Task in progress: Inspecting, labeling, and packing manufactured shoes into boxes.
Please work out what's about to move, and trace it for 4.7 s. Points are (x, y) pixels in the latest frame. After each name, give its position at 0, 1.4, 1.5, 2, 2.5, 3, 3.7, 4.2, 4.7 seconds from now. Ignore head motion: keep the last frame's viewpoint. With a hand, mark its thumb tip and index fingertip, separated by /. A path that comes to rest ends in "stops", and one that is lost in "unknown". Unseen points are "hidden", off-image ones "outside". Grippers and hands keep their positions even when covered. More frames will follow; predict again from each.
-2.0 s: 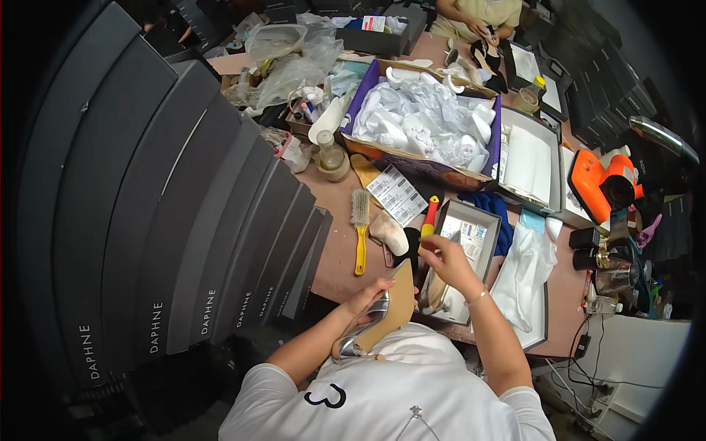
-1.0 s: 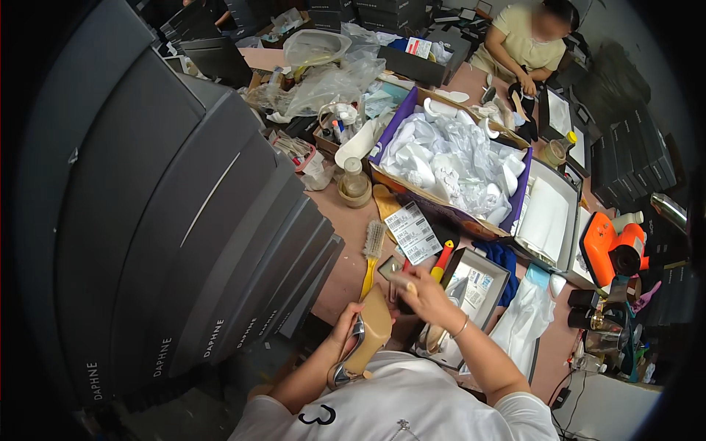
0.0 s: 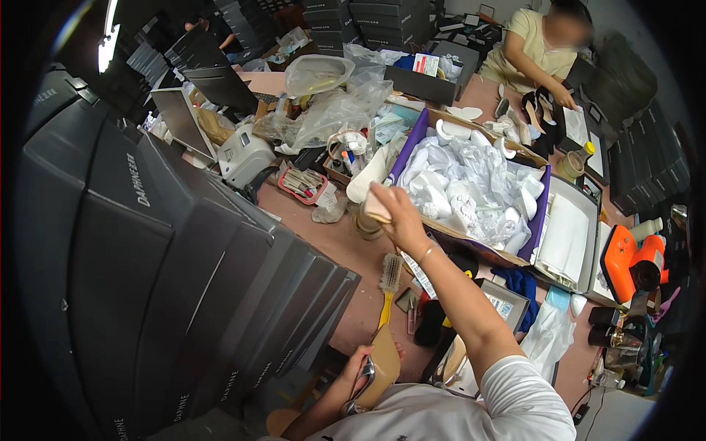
silver high-heeled shoe: (376, 369) (392, 356) (400, 367) (404, 378) (402, 376) (404, 368) (394, 377) (397, 378) (404, 375)
small beige wiping cloth: (377, 206) (423, 332) (422, 362) (425, 374) (433, 355) (435, 334) (434, 371) (423, 364) (434, 347)
left hand: (372, 345)/(397, 345) (394, 319)/(415, 318) (410, 328)/(428, 321) (416, 351)/(433, 337) (413, 344)/(429, 331) stops
right hand: (385, 211)/(376, 183) (425, 344)/(424, 329) (422, 366)/(423, 354) (427, 375)/(431, 370) (424, 361)/(434, 357) (423, 346)/(433, 342) (429, 379)/(438, 377) (412, 386)/(420, 382) (427, 353)/(436, 348)

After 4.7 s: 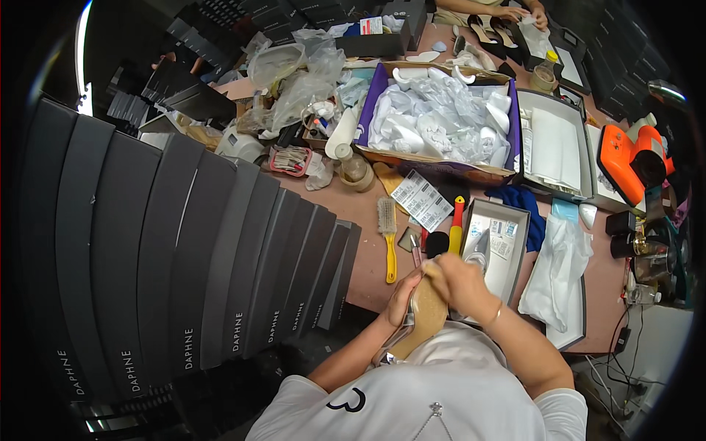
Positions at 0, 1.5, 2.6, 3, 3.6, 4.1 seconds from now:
silver high-heeled shoe: (420, 315) (405, 247) stops
silver high-heeled shoe: (479, 254) (487, 276) (432, 326) (418, 310) stops
small beige wiping cloth: (432, 270) (496, 276) (473, 283) (429, 321) (455, 267) (462, 264)
left hand: (415, 275)/(436, 264) (459, 301)/(459, 288) (453, 285)/(471, 293) (427, 268)/(448, 269) (428, 266)/(454, 267) (430, 268)/(454, 271)
right hand: (429, 279)/(437, 273) (494, 282)/(495, 277) (465, 289)/(475, 287) (426, 325)/(435, 320) (442, 289)/(449, 290) (426, 334)/(434, 334)

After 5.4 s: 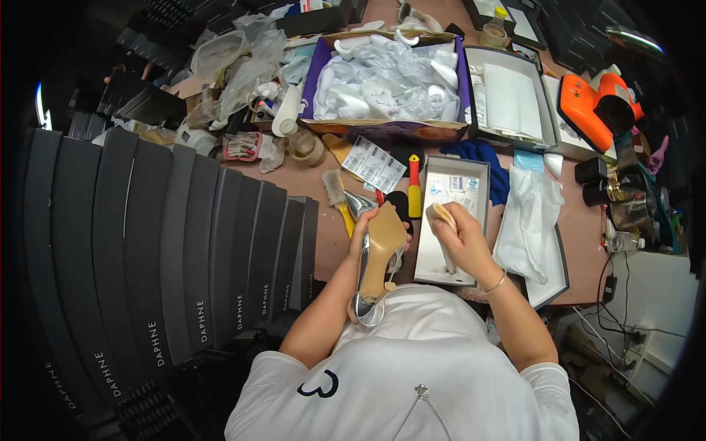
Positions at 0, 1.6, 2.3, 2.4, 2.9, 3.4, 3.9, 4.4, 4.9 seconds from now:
silver high-heeled shoe: (357, 206) (357, 206) (361, 236) (362, 236) (391, 253) (394, 254) (397, 255) (400, 255) (403, 248)
silver high-heeled shoe: (378, 257) (404, 244) (454, 213) stops
small beige wiping cloth: (442, 217) (449, 207) (438, 228) (434, 228) (401, 232) (401, 251) (403, 251) (404, 288) (408, 258)
left hand: (374, 209)/(397, 207) (401, 192)/(420, 198) (354, 238)/(369, 229) (349, 228)/(375, 223) (378, 244)/(408, 250) (365, 246)/(411, 246) (371, 244)/(414, 257) (373, 244)/(412, 245) (390, 253)/(413, 255)
right hand: (436, 222)/(435, 215) (450, 210)/(447, 200) (430, 236)/(429, 227) (429, 237)/(426, 227) (405, 252)/(399, 240) (409, 261)/(399, 249) (407, 258)/(400, 246) (409, 293)/(397, 284) (417, 266)/(412, 258)

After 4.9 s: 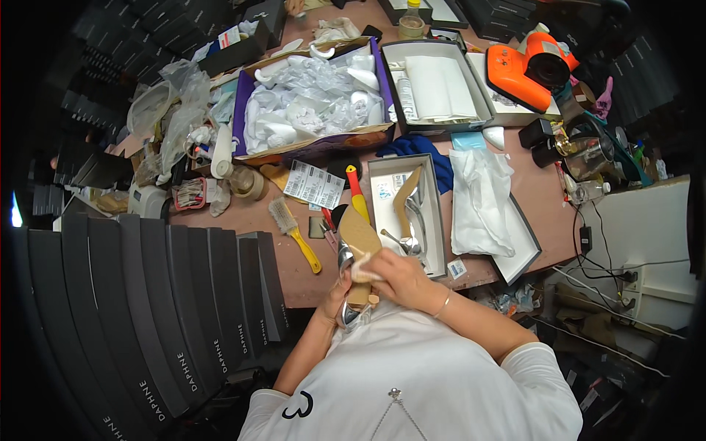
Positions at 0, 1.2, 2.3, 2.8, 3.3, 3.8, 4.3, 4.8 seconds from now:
silver high-heeled shoe: (356, 259) (339, 236) (321, 260) (306, 275) (299, 266) (325, 237) (318, 239) (316, 236)
small beige wiping cloth: (364, 268) (463, 189) (443, 195) stops
black oval sponge pad: (341, 214) (341, 214) (341, 214) (330, 223) (332, 274) (358, 281) (350, 288) (391, 271)
open grey shoe box: (406, 216) (406, 216) (393, 234) (391, 229) stops
left hand: (344, 267)/(370, 262) (319, 218)/(352, 222) (348, 260)/(346, 258) (326, 274)/(331, 274) (312, 257)/(322, 258) (321, 231)/(349, 234) (318, 238)/(335, 230) (331, 232)/(341, 234)
right hand: (374, 273)/(367, 267) (455, 191)/(456, 186) (429, 245)/(427, 218) (333, 236)/(337, 222) (377, 254)/(362, 234) (398, 280)/(380, 265) (381, 288)/(366, 272) (415, 262)/(410, 245)

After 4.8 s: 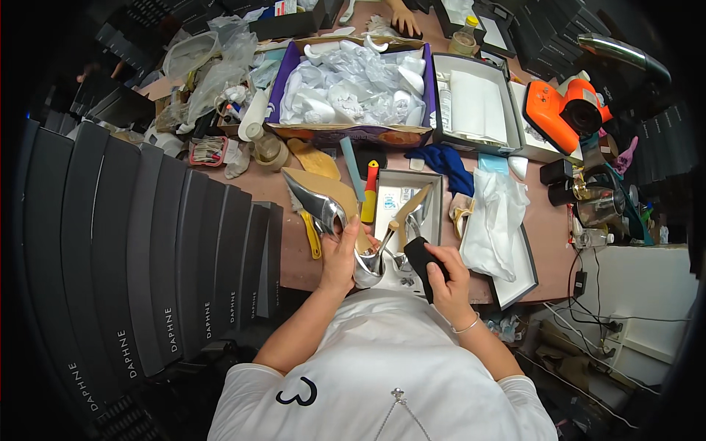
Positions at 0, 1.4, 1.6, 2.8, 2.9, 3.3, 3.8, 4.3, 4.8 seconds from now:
silver high-heeled shoe: (338, 218) (302, 240) stops
silver high-heeled shoe: (413, 217) (413, 217) (417, 227) (377, 234) (377, 220) (354, 216) (362, 211) (429, 223) (431, 247)
black oval sponge pad: (424, 263) (473, 249) (457, 253) (432, 247) (385, 267) (421, 252) (442, 231) (448, 220) (448, 220)
left hand: (353, 218)/(362, 223) (370, 239)/(351, 215) (419, 239)/(394, 207) (376, 230)/(387, 221) (376, 229)/(386, 218) (341, 226)/(373, 197) (360, 249)/(384, 209) (399, 245)/(389, 217) (389, 259)/(402, 233)
right hand: (429, 265)/(428, 248) (478, 245)/(482, 228) (463, 250)/(469, 232) (428, 266)/(427, 249) (399, 289)/(390, 275) (420, 266)/(422, 243) (445, 240)/(457, 215) (408, 261)/(424, 223) (419, 280)/(434, 244)

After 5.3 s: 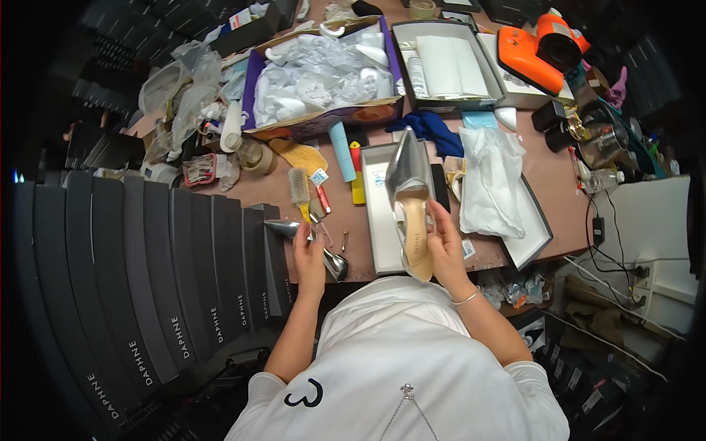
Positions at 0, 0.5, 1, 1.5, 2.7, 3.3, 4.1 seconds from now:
silver high-heeled shoe: (306, 241) (327, 228) (326, 238) (332, 212) (325, 201) stops
silver high-heeled shoe: (411, 202) (391, 203) (400, 202) (357, 211) (330, 278) (332, 285) (338, 270)
small white cloth: hidden hidden hidden hidden (200, 109) (387, 230) (341, 201)
left hand: (326, 238)/(314, 223) (339, 245)/(329, 238) (333, 255)/(326, 239) (346, 249)/(357, 240) (336, 234)/(353, 229) (348, 229)/(362, 222) (340, 236)/(360, 234)
right hand: (429, 238)/(429, 200) (410, 226)/(415, 194) (422, 231)/(428, 196) (397, 231)/(389, 196) (210, 99)/(211, 97) (379, 214)/(378, 208) (316, 180)/(316, 174)

